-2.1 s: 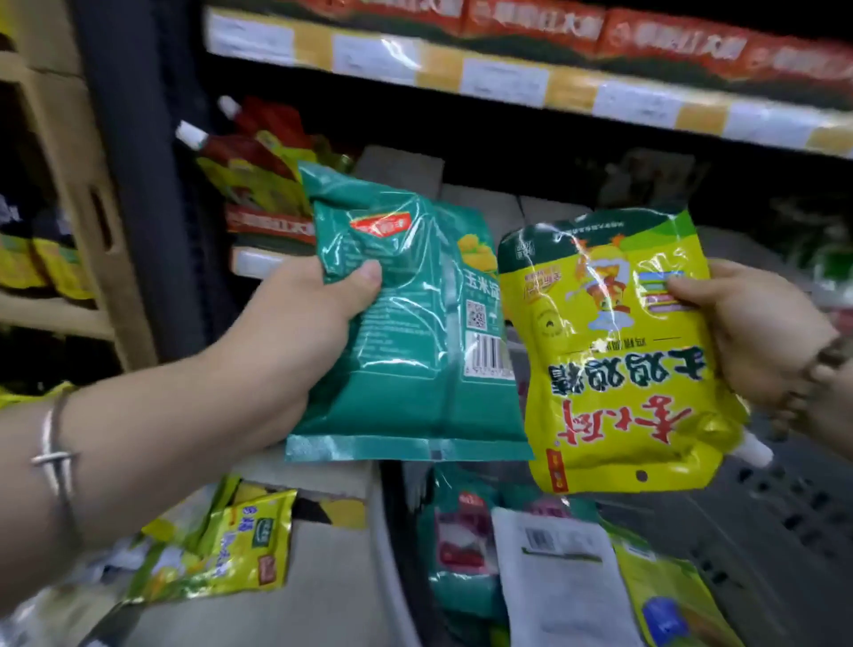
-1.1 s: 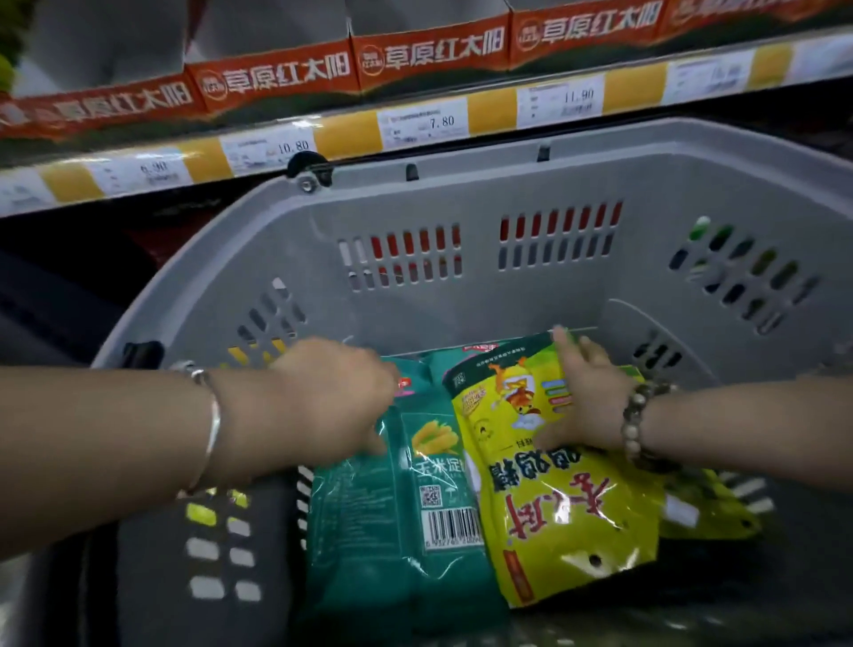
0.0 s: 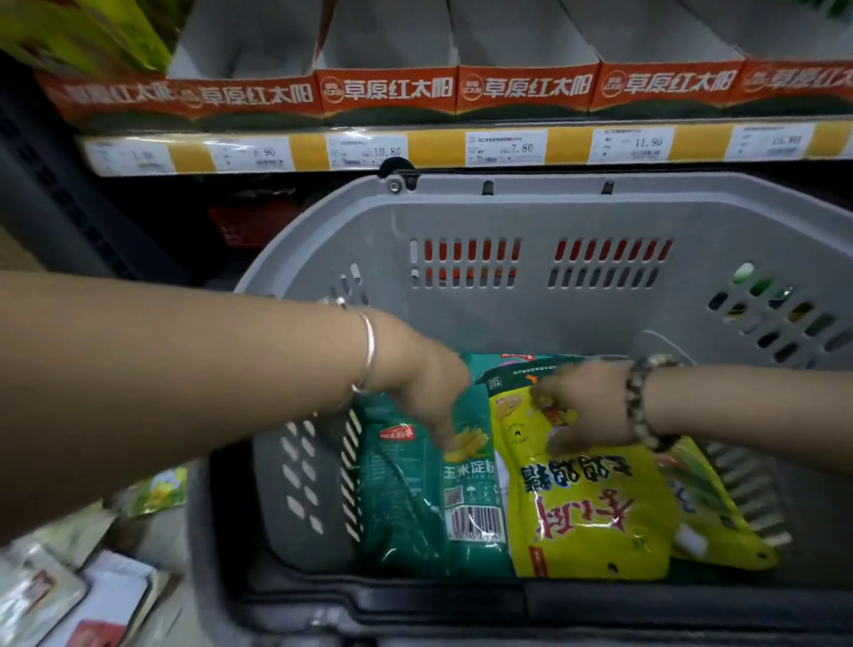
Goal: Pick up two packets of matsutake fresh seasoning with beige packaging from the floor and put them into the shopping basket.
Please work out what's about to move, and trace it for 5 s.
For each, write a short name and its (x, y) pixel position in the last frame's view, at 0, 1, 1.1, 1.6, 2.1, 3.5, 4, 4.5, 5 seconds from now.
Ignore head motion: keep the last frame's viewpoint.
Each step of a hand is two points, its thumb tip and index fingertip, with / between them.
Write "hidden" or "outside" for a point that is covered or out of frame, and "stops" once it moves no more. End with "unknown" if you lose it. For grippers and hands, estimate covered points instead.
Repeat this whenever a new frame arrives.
cream matsutake pouch with black stripe: hidden outside outside outside outside outside outside outside (152, 323)
white and tan matsutake pouch: hidden hidden hidden hidden hidden (196, 561) (172, 589) outside (592, 349)
left hand: (457, 444)/(450, 389) outside outside outside outside outside outside outside (18, 412)/outside
right hand: (536, 448)/(523, 389) (20, 411)/(43, 373) (34, 449)/(57, 419) (11, 582)/(70, 529) (58, 584)/(72, 563) (131, 573)/(188, 486) (152, 582)/(180, 577) outside (652, 285)/(661, 259)

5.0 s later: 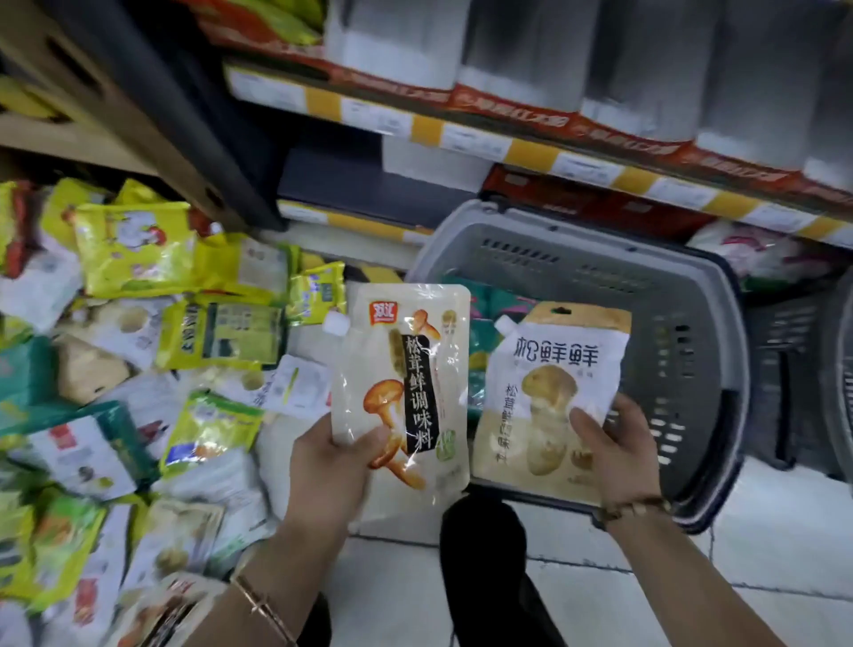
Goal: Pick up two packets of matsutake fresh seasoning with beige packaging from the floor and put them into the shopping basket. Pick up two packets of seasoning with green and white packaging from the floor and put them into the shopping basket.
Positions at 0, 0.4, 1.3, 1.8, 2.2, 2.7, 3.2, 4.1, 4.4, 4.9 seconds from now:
cream matsutake pouch with black stripe: (403, 398) (510, 345) (505, 345) (512, 337) (518, 327) stops
white and tan matsutake pouch: (549, 400) (600, 367) (573, 361) (580, 350) stops
green and yellow seasoning packet: (211, 434) (211, 434) (211, 434) (211, 434) (211, 434) (211, 434) (195, 430) (211, 421) (185, 399) (188, 400)
white seasoning packet with red logo: (301, 387) (301, 387) (301, 387) (301, 387) (301, 387) (301, 387) (286, 392) (291, 394) (289, 377) (326, 361)
left hand: (378, 430)/(376, 426) (498, 362)/(498, 359) (536, 386)/(526, 333) (539, 364)/(515, 322) (436, 356)/(424, 316) (203, 428)/(187, 395) (205, 444)/(184, 429) (199, 421)/(180, 424) (167, 388)/(151, 391) (161, 369)/(159, 381)
right hand: (573, 412)/(585, 396) (622, 366)/(626, 361) (544, 389)/(568, 350) (548, 361)/(567, 332) (466, 346)/(474, 306) (250, 368)/(245, 338) (279, 378)/(286, 359) (293, 389)/(299, 381) (289, 372)/(301, 362) (335, 349)/(351, 336)

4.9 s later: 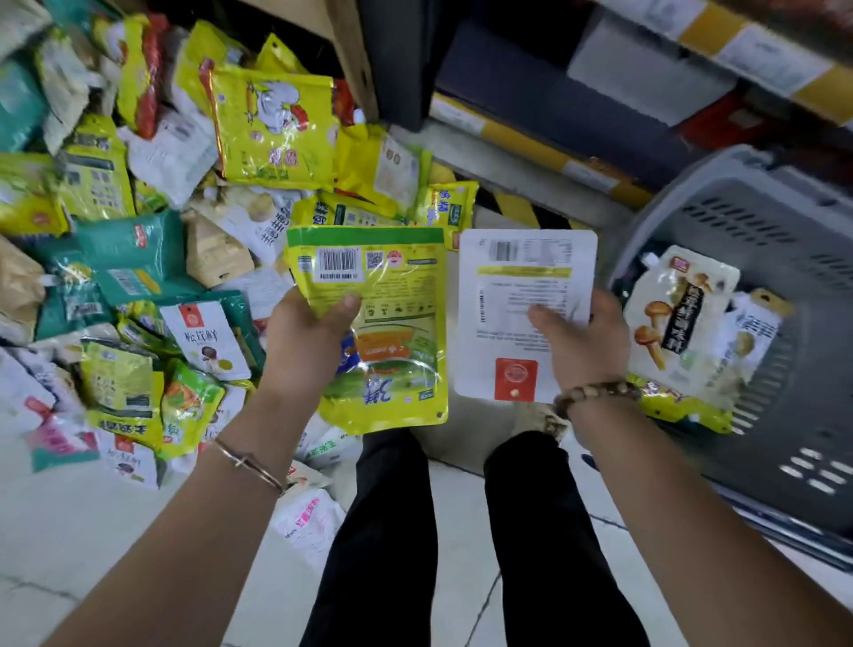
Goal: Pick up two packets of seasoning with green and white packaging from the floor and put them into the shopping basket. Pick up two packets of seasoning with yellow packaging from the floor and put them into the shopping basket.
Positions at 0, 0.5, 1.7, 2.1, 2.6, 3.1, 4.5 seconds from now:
green and yellow seasoning packet: (373, 327) (696, 321) (614, 309) (602, 322) (615, 323) (642, 317) (642, 317)
white seasoning packet with red logo: (522, 315) (809, 371) (674, 359) (670, 365) (683, 364) (718, 409) (718, 409)
yellow chicken essence pouch with dark green print: (344, 213) (344, 213) (344, 213) (344, 213) (344, 213) (344, 213) (338, 240)
left hand: (358, 290)/(342, 299) (691, 297)/(670, 273) (628, 359)/(643, 287) (609, 372)/(638, 305) (632, 363)/(637, 307) (666, 315)/(662, 268) (346, 252)/(343, 262)
right hand: (544, 306)/(566, 295) (842, 365)/outside (651, 376)/(680, 314) (638, 391)/(668, 332) (673, 383)/(682, 330) (709, 320)/(730, 281) (386, 174)/(395, 136)

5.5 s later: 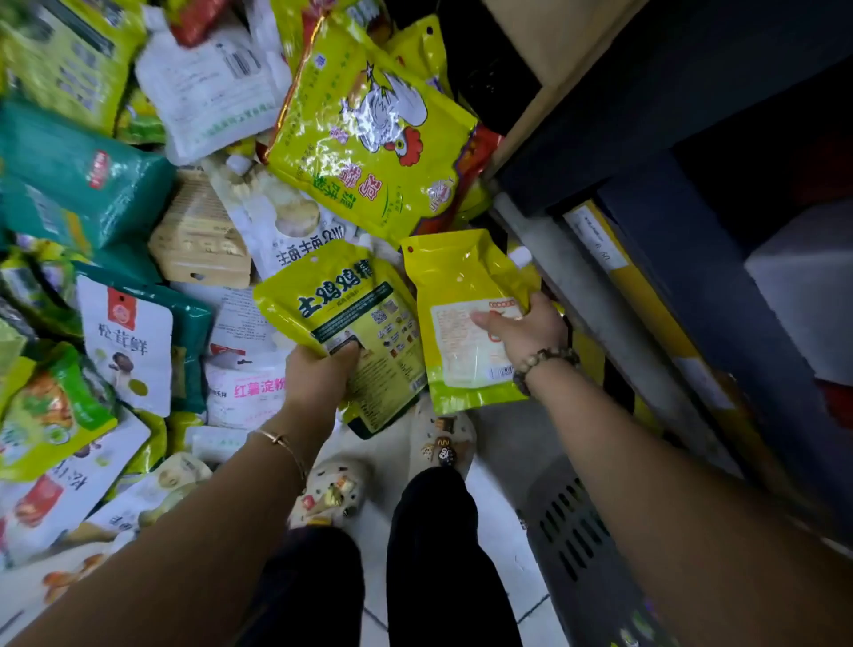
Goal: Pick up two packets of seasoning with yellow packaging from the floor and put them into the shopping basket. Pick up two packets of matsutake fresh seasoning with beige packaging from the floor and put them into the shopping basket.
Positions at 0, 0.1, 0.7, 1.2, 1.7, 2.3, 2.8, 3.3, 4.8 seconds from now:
yellow chicken essence pouch with dark green print: (349, 331) (339, 335) (335, 477) outside outside (760, 630) (755, 620) (785, 640) (785, 640)
yellow spout pouch with white label: (469, 317) (473, 330) (635, 585) outside outside outside outside outside outside
left hand: (351, 347)/(346, 343) (342, 353)/(340, 344) (313, 479)/(285, 493) outside outside outside/(760, 591) outside/(781, 627) outside outside
right hand: (469, 311)/(509, 296) (474, 324)/(512, 316) (711, 614)/(704, 611) outside outside outside outside outside outside/(132, 610)

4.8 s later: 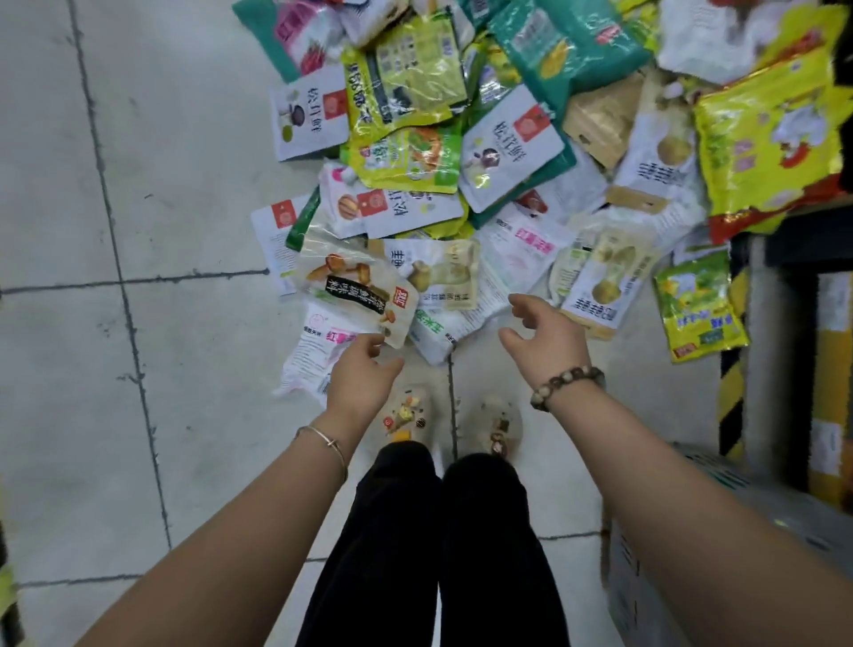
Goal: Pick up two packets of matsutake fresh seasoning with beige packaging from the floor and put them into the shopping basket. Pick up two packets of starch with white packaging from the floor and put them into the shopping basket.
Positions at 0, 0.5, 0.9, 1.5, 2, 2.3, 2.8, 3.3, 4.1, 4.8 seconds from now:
cream matsutake pouch with black stripe: (355, 287) (370, 290) (369, 280) (452, 272) (644, 397) (816, 552) outside outside (752, 640) outside
white and tan matsutake pouch: (429, 273) (420, 267) (436, 279) (568, 325) (745, 501) outside outside outside outside outside
left hand: (399, 354)/(381, 336) (355, 270)/(347, 233) (351, 246)/(341, 237) (417, 268)/(397, 269) (609, 380)/(580, 393) (796, 541)/(773, 542) outside (751, 634)/(745, 613) outside outside
right hand: (502, 326)/(506, 293) (434, 269)/(439, 237) (441, 275)/(458, 265) (571, 344)/(613, 341) (798, 542)/(788, 542) outside outside outside outside outside

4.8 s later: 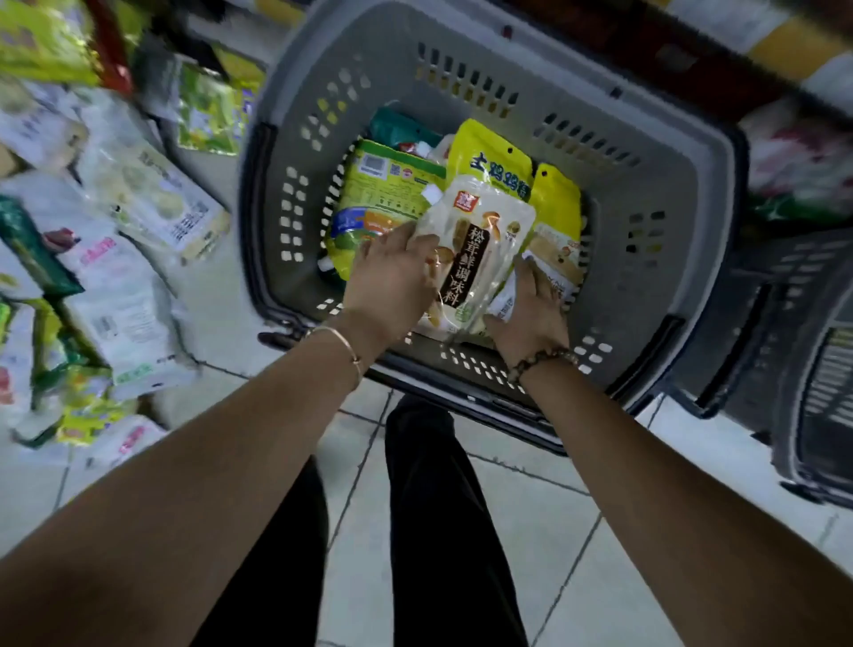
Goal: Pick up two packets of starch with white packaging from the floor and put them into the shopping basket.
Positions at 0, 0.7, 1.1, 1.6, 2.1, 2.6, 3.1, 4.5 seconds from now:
white starch packet with pink lettering: (127, 443) (127, 443) (127, 443) (138, 457) (163, 449) (125, 460) outside (355, 227)
white starch packet with green lettering: (131, 334) (131, 334) (131, 334) (131, 334) (142, 330) (140, 356) (34, 432) (523, 266)
left hand: (431, 281)/(433, 231) (17, 464)/outside (13, 538)/outside (132, 474)/(118, 482) (150, 454)/(151, 458) (107, 473)/(117, 472) outside (315, 202)/(321, 211)
right hand: (485, 312)/(516, 252) (82, 410)/(66, 349) (30, 451)/(35, 397) (120, 383)/(149, 356) (143, 332)/(179, 329) (150, 357)/(171, 343) (66, 425)/(82, 411) (544, 256)/(548, 261)

